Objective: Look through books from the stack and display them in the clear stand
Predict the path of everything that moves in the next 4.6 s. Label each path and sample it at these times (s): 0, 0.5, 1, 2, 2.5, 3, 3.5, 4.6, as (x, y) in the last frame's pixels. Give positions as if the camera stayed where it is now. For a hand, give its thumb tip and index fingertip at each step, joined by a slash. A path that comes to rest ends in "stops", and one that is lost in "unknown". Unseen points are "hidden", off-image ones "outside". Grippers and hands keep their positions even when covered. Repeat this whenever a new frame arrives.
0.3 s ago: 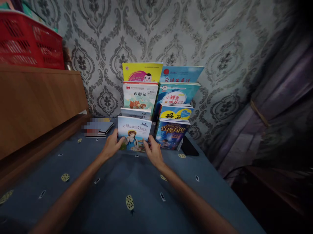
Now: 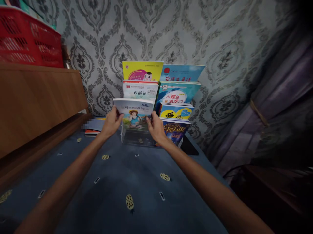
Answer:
left hand: (123, 115)/(120, 113) (124, 115)/(124, 111) (124, 114)/(125, 115) (124, 108)/(124, 111) stops

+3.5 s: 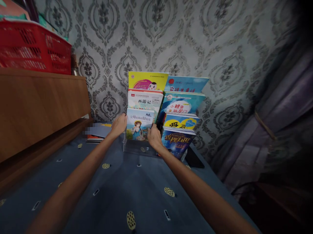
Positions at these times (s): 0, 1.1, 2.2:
left hand: (126, 117)/(126, 119) (126, 115)/(126, 118) (112, 135)/(111, 132)
right hand: (150, 129)/(150, 126) (150, 124)/(151, 123) (140, 131)/(135, 120)

